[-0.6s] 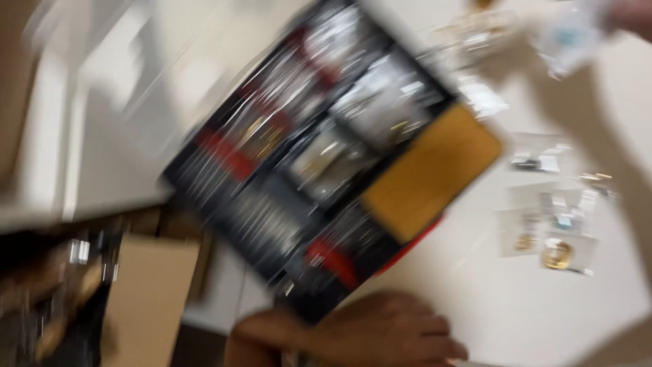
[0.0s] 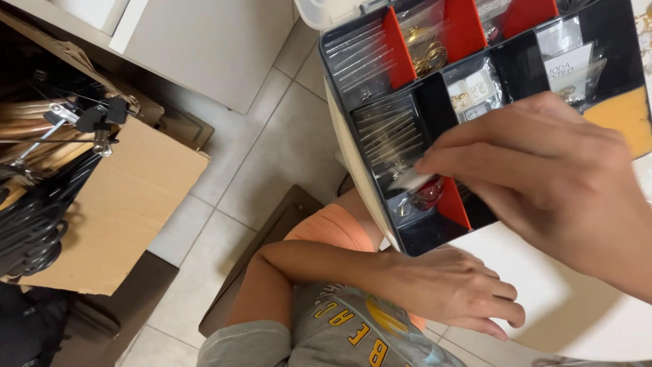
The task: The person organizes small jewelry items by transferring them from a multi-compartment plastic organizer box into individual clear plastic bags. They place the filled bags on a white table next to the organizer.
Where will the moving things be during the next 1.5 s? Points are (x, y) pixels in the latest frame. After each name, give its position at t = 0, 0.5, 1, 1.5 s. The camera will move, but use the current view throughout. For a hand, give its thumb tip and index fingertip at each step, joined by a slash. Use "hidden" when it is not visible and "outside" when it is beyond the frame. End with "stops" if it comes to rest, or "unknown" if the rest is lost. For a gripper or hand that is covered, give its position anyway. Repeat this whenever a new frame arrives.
small clear plastic bag with light blue jewelry: (413, 179) (405, 174) (434, 169) (464, 113)
left hand: (507, 337)/(510, 316) (508, 334)/(510, 312) (398, 171)/(390, 162) (396, 145)/(390, 140)
right hand: (457, 152)/(423, 165) (451, 158)/(422, 163) (463, 155)/(459, 157) (499, 107)/(503, 102)

